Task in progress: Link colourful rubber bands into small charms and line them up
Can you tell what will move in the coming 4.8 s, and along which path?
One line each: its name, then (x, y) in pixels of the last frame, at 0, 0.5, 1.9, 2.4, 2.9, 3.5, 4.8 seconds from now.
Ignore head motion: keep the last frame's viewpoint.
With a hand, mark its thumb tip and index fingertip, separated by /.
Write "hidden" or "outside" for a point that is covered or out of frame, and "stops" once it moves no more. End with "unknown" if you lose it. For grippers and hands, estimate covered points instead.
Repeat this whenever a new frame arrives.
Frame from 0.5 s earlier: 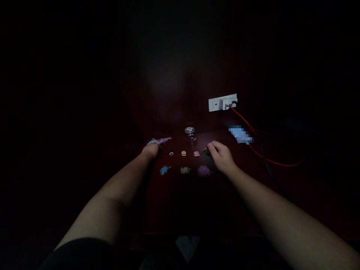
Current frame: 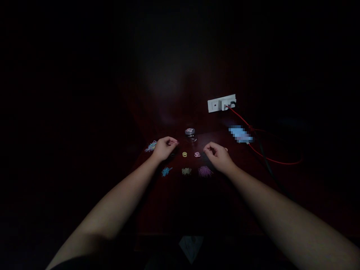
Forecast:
left hand: (177, 143)/(176, 143) (199, 157)/(196, 152) (197, 160)/(199, 155) (197, 159)/(198, 155) (197, 158)/(198, 155) (200, 162)/(200, 156) (199, 159)/(200, 159)
right hand: (205, 150)/(205, 152) (200, 156)/(198, 152) (201, 160)/(202, 159) (200, 161)/(201, 158) (199, 162)/(201, 158) (201, 157)/(201, 158) (202, 158)/(202, 159)

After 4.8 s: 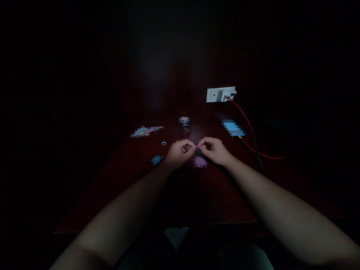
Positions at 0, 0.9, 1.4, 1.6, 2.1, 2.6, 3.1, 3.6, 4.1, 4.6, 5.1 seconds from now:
right hand: (198, 147)/(198, 149) (200, 147)/(200, 148) (198, 147)/(199, 149) (198, 148)/(199, 148) (199, 148)/(200, 149) (197, 151)/(198, 152) (197, 155)/(198, 157) (199, 149)/(200, 149) (200, 147)/(200, 148) (202, 144)/(202, 145) (200, 148)/(200, 148)

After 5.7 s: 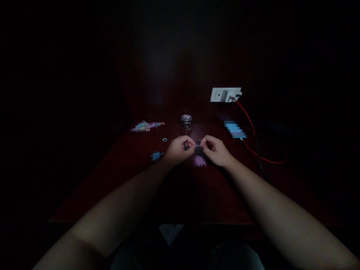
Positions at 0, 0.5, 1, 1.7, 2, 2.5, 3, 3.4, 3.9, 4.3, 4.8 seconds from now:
small purple rubber band: (197, 146) (197, 146) (198, 145) (198, 144) (197, 145) (197, 145) (197, 146) (198, 151) (200, 155) stops
left hand: (195, 146)/(194, 145) (195, 147)/(195, 147) (194, 147)/(194, 146) (194, 146)/(194, 145) (194, 145)/(194, 145) (195, 146)/(195, 146) (195, 147)/(195, 146) (197, 152)/(197, 151) (199, 156)/(200, 155) (198, 156)/(200, 155) (201, 159)/(201, 154)
right hand: (203, 147)/(202, 148) (201, 147)/(200, 148) (201, 147)/(201, 148) (200, 147)/(200, 146) (200, 146)/(200, 147) (200, 145)/(200, 147) (199, 147)/(200, 148) (204, 141)/(205, 144) stops

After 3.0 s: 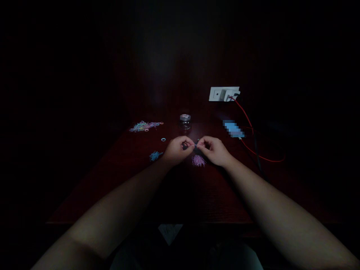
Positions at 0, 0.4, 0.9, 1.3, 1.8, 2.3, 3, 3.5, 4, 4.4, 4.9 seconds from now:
small purple rubber band: (196, 146) (197, 151) (199, 155) (199, 156) (200, 157) (201, 156) hidden hidden hidden hidden hidden
left hand: (193, 147)/(193, 146) (196, 152)/(196, 151) (198, 156)/(198, 155) (197, 156)/(199, 155) (199, 159)/(200, 154) (199, 156)/(200, 155) (214, 182)/(209, 157) (187, 141)/(190, 129) (151, 135)/(153, 133) (158, 131)/(158, 130) (156, 129)/(156, 128)
right hand: (198, 146)/(199, 148) (202, 141)/(203, 143) (203, 139)/(205, 142) (202, 140)/(204, 143) (202, 140)/(204, 143) (203, 140)/(204, 143) (216, 129)/(213, 137) (217, 129)/(213, 137) (212, 133)/(212, 140) stops

